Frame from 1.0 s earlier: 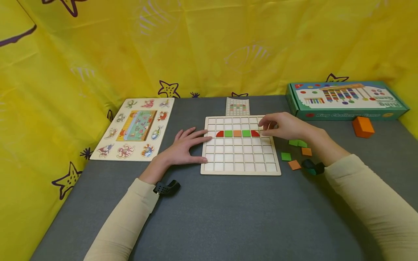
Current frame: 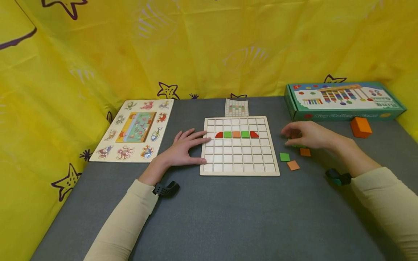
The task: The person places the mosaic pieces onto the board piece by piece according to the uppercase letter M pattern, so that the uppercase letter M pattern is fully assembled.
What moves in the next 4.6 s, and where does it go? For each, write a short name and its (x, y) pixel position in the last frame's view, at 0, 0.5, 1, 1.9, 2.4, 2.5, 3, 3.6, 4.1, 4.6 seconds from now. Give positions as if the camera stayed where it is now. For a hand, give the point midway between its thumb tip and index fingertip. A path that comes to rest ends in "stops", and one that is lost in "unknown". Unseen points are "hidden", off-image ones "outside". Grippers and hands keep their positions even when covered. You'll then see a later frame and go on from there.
green square tile: (292, 144) (291, 142) (292, 141) (278, 138) (263, 137) (260, 136) (245, 135) (227, 137) (219, 141) (219, 142)
right hand: (282, 141) (287, 144) (288, 143) (272, 138) (257, 137) (255, 137) (241, 136) (222, 138) (213, 141) (212, 141)

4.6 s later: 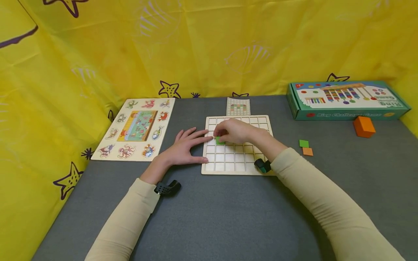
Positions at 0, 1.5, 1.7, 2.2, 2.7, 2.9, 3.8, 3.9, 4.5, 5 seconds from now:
orange square tile: (308, 152) (308, 152) (308, 152) (308, 152) hidden hidden (305, 150) (304, 150) (288, 142) (266, 133)
right hand: (214, 140) (252, 138) (259, 140) (281, 143) (299, 148) (302, 150) (301, 151) (300, 151) (285, 141) (262, 132)

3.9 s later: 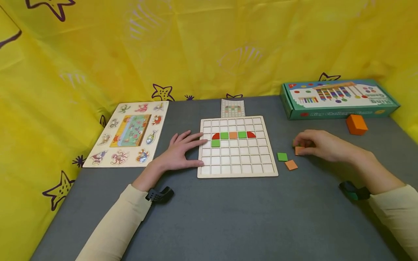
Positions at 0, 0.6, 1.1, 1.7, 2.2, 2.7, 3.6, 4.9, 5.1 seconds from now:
orange square tile: (299, 150) (283, 142) (261, 134) (243, 133) (233, 138) (219, 147) (216, 151) stops
right hand: (295, 151) (280, 142) (257, 134) (239, 132) (228, 137) (214, 145) (211, 150) (255, 146) (263, 147)

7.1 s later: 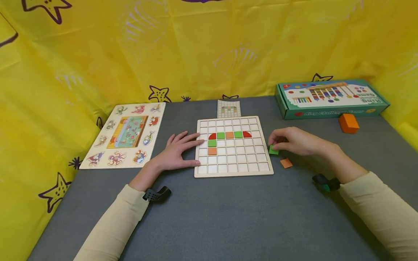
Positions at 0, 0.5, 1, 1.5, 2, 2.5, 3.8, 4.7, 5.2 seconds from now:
green square tile: (274, 150) (261, 143) (248, 138) (239, 139) (233, 139) (230, 142) stops
right hand: (270, 149) (258, 141) (244, 137) (235, 136) (229, 137) (226, 140) (258, 134) (284, 139) (288, 142)

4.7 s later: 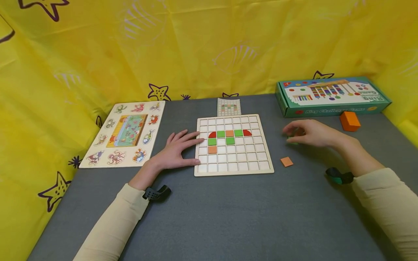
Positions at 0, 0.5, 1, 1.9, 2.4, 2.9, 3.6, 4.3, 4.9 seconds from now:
green square tile: (292, 141) (292, 140) (291, 141) (263, 138) (251, 138) stops
right hand: (284, 138) (289, 140) (288, 141) (260, 137) (248, 136) (246, 139) (255, 138) (272, 146) (279, 158)

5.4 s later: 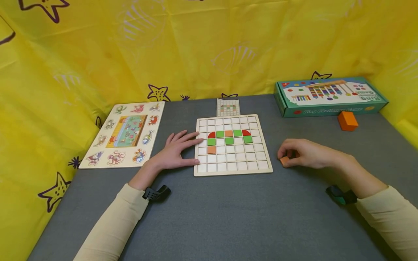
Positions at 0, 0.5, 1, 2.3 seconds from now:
orange square tile: (285, 161) (280, 156) (260, 146) (249, 148)
right hand: (280, 163) (276, 155) (257, 145) unknown

